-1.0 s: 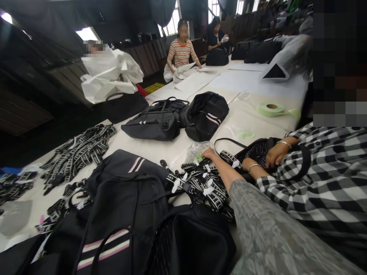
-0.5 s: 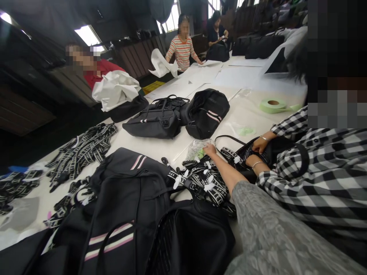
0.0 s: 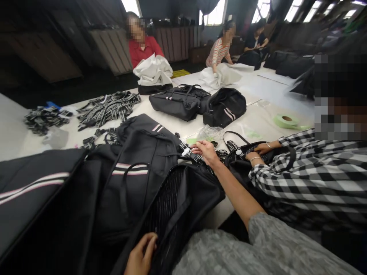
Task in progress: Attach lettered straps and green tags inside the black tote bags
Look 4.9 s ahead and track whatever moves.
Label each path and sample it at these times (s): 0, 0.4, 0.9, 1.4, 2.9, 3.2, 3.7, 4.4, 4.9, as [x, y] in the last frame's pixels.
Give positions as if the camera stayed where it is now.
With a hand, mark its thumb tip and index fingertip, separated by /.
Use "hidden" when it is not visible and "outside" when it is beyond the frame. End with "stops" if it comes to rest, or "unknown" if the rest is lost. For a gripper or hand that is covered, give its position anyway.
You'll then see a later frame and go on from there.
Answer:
black tote bag with striped trim: [179, 212] [170, 239] [175, 240] [173, 237] [169, 241] [170, 242] [174, 229] stops
small green tag: [192, 142] [179, 258] [183, 253] [186, 237] hidden hidden hidden hidden hidden
right hand: [195, 143]/[195, 144] [180, 248]/[182, 252] [183, 247]/[185, 247] [191, 239]/[193, 239] [163, 265]/[163, 257] [159, 261]/[164, 256] [170, 252]/[167, 255] [172, 254]/[169, 258] [172, 256]/[172, 258]

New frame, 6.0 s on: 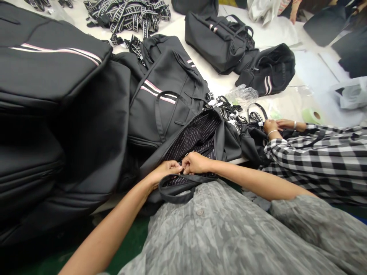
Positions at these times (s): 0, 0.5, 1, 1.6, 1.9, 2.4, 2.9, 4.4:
left hand: [185, 169]/[180, 172] [184, 175]/[185, 175] [182, 177]/[184, 178] [178, 164]/[176, 164] [182, 163]/[179, 155] [182, 161]/[180, 157] [180, 158]/[177, 155] [183, 157]/[180, 156]
right hand: [186, 174]/[184, 173] [187, 173]/[186, 173] [188, 174]/[186, 174] [180, 168]/[179, 165] [184, 158]/[185, 158] [185, 156]/[184, 157] [181, 158]/[182, 159] [182, 156]/[180, 157]

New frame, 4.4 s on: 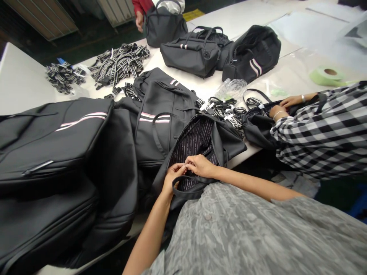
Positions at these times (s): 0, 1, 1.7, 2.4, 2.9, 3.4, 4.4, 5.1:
black tote bag with striped trim: [198, 154] [200, 153] [199, 153] [199, 153] [198, 153] [198, 154] [198, 157] [197, 162]
left hand: [187, 166]/[186, 166] [186, 165]/[184, 163] [185, 165]/[185, 163] [186, 165]/[186, 165] [189, 169]/[191, 168] [185, 166]/[185, 165] [193, 175]/[196, 175] [192, 206]/[199, 204]
right hand: [186, 166]/[185, 167] [187, 165]/[187, 167] [187, 164]/[187, 166] [187, 165]/[187, 168] [188, 168]/[190, 170] [188, 170]/[189, 169] [218, 151]/[217, 151] [196, 183]/[191, 180]

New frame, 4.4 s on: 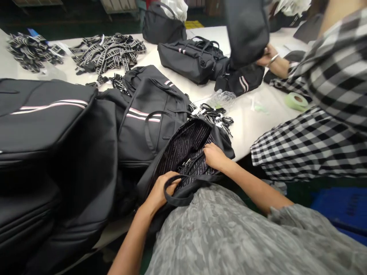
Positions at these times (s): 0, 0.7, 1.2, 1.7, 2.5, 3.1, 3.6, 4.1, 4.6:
black tote bag with striped trim: [186, 160] [185, 165] [184, 166] [185, 164] [180, 177] [173, 168] [175, 154] [177, 138] [182, 139]
left hand: [179, 178]/[182, 179] [176, 212]/[183, 209] [171, 210]/[177, 211] [173, 206]/[175, 206] [153, 184]/[153, 180] [156, 173]/[152, 172] unknown
right hand: [206, 156]/[205, 156] [182, 187]/[177, 184] [184, 178]/[182, 175] [179, 185]/[183, 179] [193, 138]/[192, 133] [201, 158]/[200, 159] unknown

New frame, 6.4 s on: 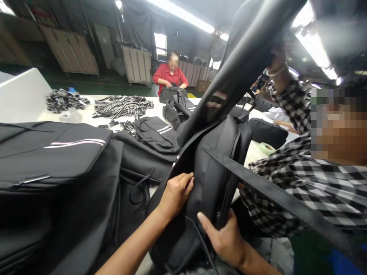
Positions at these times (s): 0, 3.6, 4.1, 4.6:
black tote bag with striped trim: [201, 199] hidden [217, 123] [217, 123]
black tote bag with striped trim: [50, 159] outside [68, 170] [157, 183]
right hand: [201, 218]/[203, 209] outside outside [171, 213]/[163, 186]

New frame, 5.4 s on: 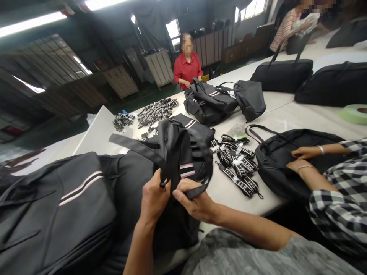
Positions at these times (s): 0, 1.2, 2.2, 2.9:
black tote bag with striped trim: [181, 172] [198, 189] [189, 195] [192, 190]
left hand: [169, 177]/[168, 180] [180, 174]/[180, 168] [180, 174]/[179, 165] [177, 182]/[172, 174]
right hand: [174, 198]/[179, 204] [222, 194]/[222, 201] [218, 186]/[207, 178] [206, 177]/[204, 173]

